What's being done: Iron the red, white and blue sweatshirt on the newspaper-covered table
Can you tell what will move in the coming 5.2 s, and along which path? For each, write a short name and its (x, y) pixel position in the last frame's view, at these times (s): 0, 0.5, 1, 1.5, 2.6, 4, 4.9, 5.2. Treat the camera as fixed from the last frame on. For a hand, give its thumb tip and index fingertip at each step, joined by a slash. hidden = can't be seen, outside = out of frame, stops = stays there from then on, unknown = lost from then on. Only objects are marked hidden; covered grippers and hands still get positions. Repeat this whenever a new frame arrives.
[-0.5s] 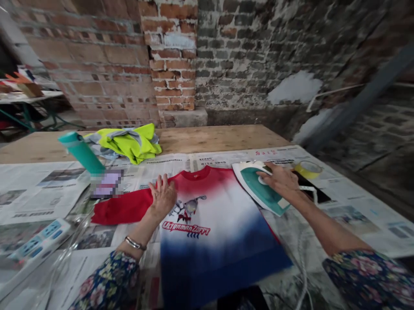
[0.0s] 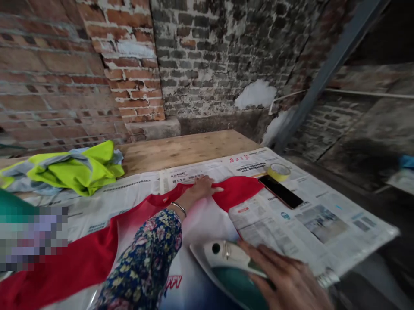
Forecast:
white and teal iron: (236, 276) (245, 261) (253, 271) (223, 236) (170, 193) (154, 234) outside outside
red, white and blue sweatshirt: (184, 254) (183, 256) (198, 244) (188, 265) stops
left hand: (219, 189)/(213, 184) (233, 186)/(237, 184) (217, 192)/(219, 183) (170, 305)/(174, 266) outside/(178, 270) outside/(139, 300) (134, 233)/(146, 238) (149, 256)/(154, 241)
right hand: (257, 258)/(236, 240) (262, 258)/(241, 237) (256, 255)/(241, 235) (222, 223)/(216, 204) (159, 186)/(168, 177) (141, 220)/(149, 210) outside/(148, 285) outside

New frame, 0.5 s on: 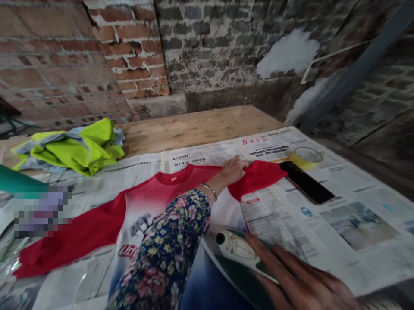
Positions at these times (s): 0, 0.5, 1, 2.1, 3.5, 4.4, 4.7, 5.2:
white and teal iron: (246, 267) (254, 280) (221, 234) (168, 178) (147, 221) outside outside outside
red, white and blue sweatshirt: (181, 241) (195, 234) (178, 260) stops
left hand: (240, 172)/(246, 171) (221, 178)/(225, 169) (165, 285)/(170, 251) (174, 295)/(173, 257) (123, 292)/(131, 282) (125, 220)/(141, 223) (144, 240)/(151, 225) (134, 278)/(138, 250)
right hand: (267, 268)/(244, 237) (260, 262)/(244, 234) (221, 219)/(216, 196) (156, 170)/(167, 161) (132, 208)/(143, 197) (132, 304)/(138, 273) outside outside

